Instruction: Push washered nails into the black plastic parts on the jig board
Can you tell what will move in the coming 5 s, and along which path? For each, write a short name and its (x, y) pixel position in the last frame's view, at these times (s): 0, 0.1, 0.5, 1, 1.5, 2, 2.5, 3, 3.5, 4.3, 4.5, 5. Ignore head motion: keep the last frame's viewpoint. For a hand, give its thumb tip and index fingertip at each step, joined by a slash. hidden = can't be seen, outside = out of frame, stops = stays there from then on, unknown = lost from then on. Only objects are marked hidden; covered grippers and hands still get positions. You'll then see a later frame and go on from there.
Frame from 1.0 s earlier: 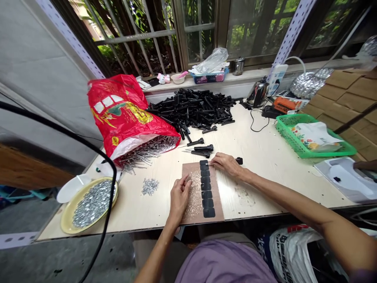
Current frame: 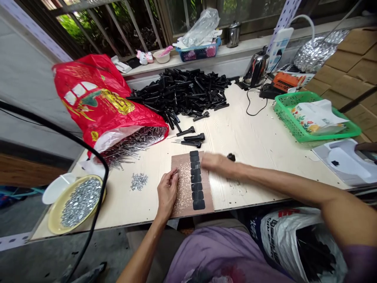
black plastic part with nail: (227, 166) (227, 167) (233, 167) (232, 158) stops
black plastic part with nail: (191, 144) (191, 144) (191, 144) (193, 142) (190, 147) (189, 160) (181, 171) (193, 175) (198, 176) (190, 177) (199, 179) (203, 180)
left hand: (177, 176)/(177, 169) (178, 176)/(178, 169) (177, 177)/(178, 170) (149, 180)/(151, 174) (142, 184)/(146, 181) (144, 181)/(147, 182) (143, 177)/(145, 177) (154, 176)/(155, 176) (162, 179)/(162, 177) (164, 179)/(165, 177) stops

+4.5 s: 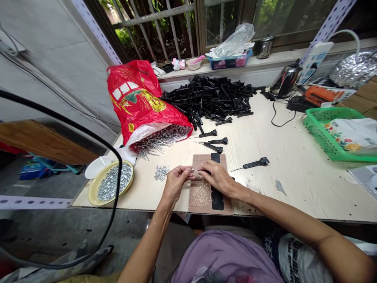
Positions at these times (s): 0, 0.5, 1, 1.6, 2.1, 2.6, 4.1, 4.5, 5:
black plastic part with nail: (224, 177) (228, 178) (223, 176) (225, 173) (250, 158) hidden (266, 169) stops
black plastic part with nail: (213, 147) (213, 147) (213, 147) (213, 147) (213, 147) (213, 147) (208, 144) (203, 156) (211, 158)
left hand: (192, 170)/(192, 168) (194, 170)/(192, 169) (198, 170)/(197, 169) (203, 170)/(202, 169) (201, 172)/(198, 165) (200, 172)/(198, 166) (169, 167)/(171, 170) (168, 159)/(170, 160) (176, 159)/(177, 159)
right hand: (201, 172)/(199, 173) (202, 172)/(200, 174) (203, 172)/(200, 174) (211, 171)/(208, 174) (227, 169)/(225, 172) unknown

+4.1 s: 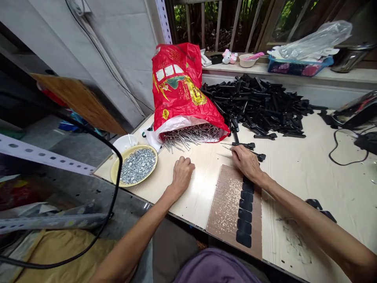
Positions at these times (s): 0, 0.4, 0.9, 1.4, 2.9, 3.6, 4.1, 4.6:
black plastic part with nail: (247, 157) (247, 175) (256, 181) (261, 186) (300, 205) (308, 198) (298, 214) (315, 208)
black plastic part with nail: (258, 156) (258, 156) (258, 156) (258, 156) (258, 156) (258, 156) (258, 156) (251, 151)
left hand: (195, 167)/(196, 171) (203, 162)/(203, 163) (214, 167)/(212, 166) (218, 168)/(219, 166) (242, 188)/(242, 179) (240, 186)/(241, 180) (239, 186)/(241, 180) (231, 185)/(234, 179)
right hand: (234, 154)/(230, 150) (222, 167)/(215, 164) (227, 174)/(220, 169) (231, 176)/(224, 171) (269, 204)/(262, 200) (273, 206)/(261, 206) (267, 214)/(257, 214) (261, 159)/(258, 160)

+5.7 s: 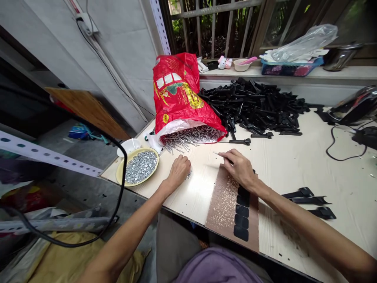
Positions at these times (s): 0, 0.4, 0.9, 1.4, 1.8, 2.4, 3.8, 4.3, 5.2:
black plastic part with nail: (243, 167) (242, 182) (246, 183) (255, 186) (273, 189) (294, 195) (292, 198) (293, 198) (305, 191)
left hand: (190, 166)/(191, 169) (202, 166)/(202, 166) (207, 169)/(206, 165) (217, 170)/(217, 168) (231, 171)/(231, 169) (244, 175)/(241, 172) (244, 175)/(240, 171) (243, 176)/(239, 174) (243, 177)/(243, 173)
right hand: (225, 160)/(219, 154) (214, 173)/(208, 168) (219, 174)/(213, 171) (228, 175)/(221, 173) (244, 177)/(238, 175) (260, 183)/(251, 178) (255, 182)/(248, 178) (253, 183)/(246, 180) (269, 181)/(264, 183)

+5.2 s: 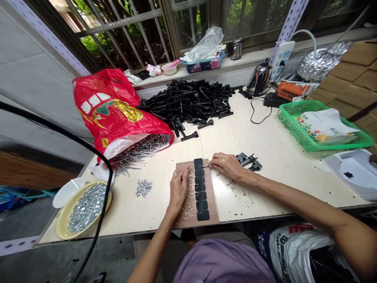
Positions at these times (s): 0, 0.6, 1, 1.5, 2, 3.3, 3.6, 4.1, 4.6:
black plastic part with nail: (234, 160) (234, 168) (235, 168) (231, 174) stops
left hand: (188, 171)/(190, 167) (191, 177)/(194, 173) (199, 181)/(202, 181) (193, 171)/(193, 173) (196, 172)/(194, 171) (197, 173)/(197, 173) stops
right hand: (211, 164)/(211, 166) (211, 175)/(209, 176) (213, 174)/(209, 174) (206, 176)/(200, 174) (207, 174)/(202, 173) stops

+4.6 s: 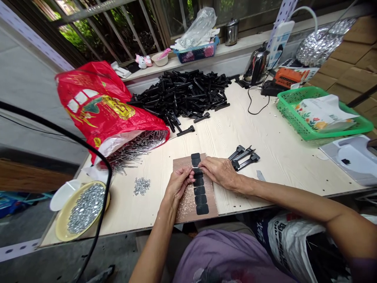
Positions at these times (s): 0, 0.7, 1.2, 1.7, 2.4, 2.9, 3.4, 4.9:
left hand: (193, 167)/(193, 171) (196, 170)/(195, 172) (196, 171)/(196, 174) (195, 169)/(195, 173) (195, 168)/(196, 168) (195, 169)/(195, 168) (195, 168)/(195, 169) (186, 166)/(188, 163)

